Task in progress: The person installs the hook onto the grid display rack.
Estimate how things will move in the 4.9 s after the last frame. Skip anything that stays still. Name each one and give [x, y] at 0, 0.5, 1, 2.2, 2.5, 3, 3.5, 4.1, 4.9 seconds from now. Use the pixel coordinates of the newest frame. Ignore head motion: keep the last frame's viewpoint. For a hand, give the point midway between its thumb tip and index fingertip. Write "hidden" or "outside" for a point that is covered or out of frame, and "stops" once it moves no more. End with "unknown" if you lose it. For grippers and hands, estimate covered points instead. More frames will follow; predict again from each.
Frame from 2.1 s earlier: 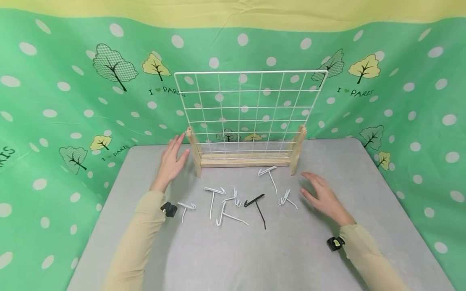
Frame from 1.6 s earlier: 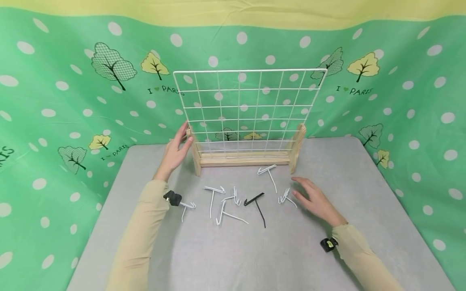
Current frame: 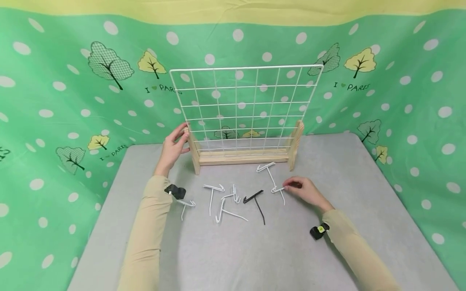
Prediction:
short white metal hook: [280, 191] [279, 190] [280, 189] [284, 174] [289, 163] [302, 146] [306, 132] [307, 120] [311, 105]
right hand: [283, 188] [282, 187] [284, 188] [291, 174] [295, 164] [308, 147] [312, 133] [313, 121] [316, 103]

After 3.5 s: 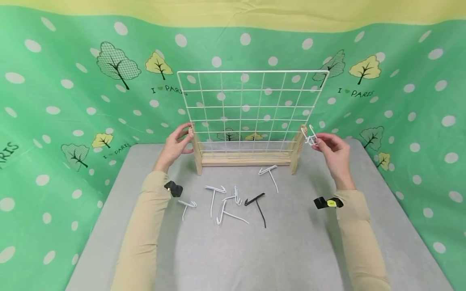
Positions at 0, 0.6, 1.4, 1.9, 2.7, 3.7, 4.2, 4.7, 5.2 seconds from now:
short white metal hook: [310, 137] [312, 124] [316, 109] [318, 97] [312, 98] stops
right hand: [316, 138] [318, 126] [321, 108] [323, 97] [314, 99] [312, 112] [306, 124] [299, 130] [293, 140]

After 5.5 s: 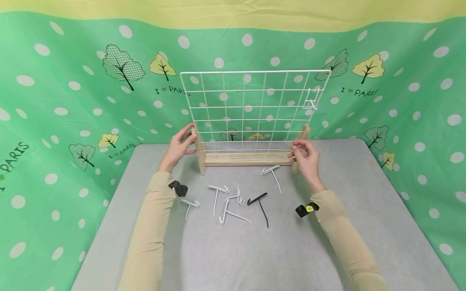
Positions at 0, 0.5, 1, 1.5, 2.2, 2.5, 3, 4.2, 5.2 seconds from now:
right hand: [292, 145] [286, 154] [282, 159] [279, 162] [273, 164] [273, 166] [275, 167] stops

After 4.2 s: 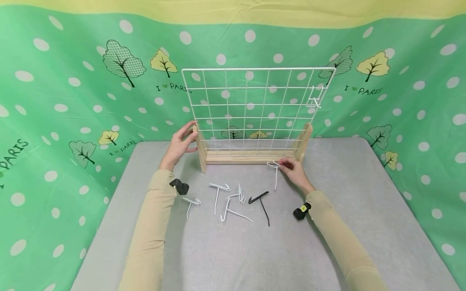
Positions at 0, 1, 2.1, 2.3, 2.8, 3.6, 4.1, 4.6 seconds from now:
long white metal hook: [276, 169] [278, 170] [277, 164] [276, 163] [276, 160] [275, 155] [278, 150] [275, 145]
right hand: [278, 165] [278, 166] [279, 161] [278, 161] [278, 157] [278, 153] [280, 147] [279, 143]

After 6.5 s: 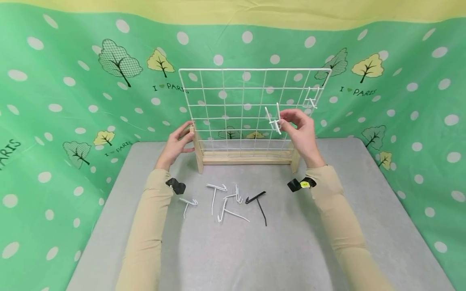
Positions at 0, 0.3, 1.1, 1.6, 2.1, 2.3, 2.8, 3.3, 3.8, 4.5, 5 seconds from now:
long white metal hook: [274, 120] [272, 115] [275, 104] [277, 97] [276, 97] [274, 99] [272, 104] stops
right hand: [279, 117] [277, 112] [279, 101] [280, 94] [279, 93] [278, 96] [277, 102] [276, 110] [275, 122] [272, 139] [269, 151]

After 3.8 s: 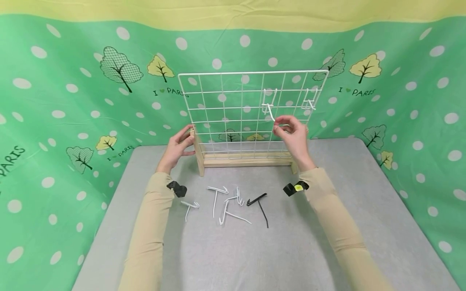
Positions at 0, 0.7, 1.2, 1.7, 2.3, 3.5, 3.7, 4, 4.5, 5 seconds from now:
right hand: [274, 124] [271, 140] [269, 152] [268, 160] [267, 170] [261, 192] [259, 195] stops

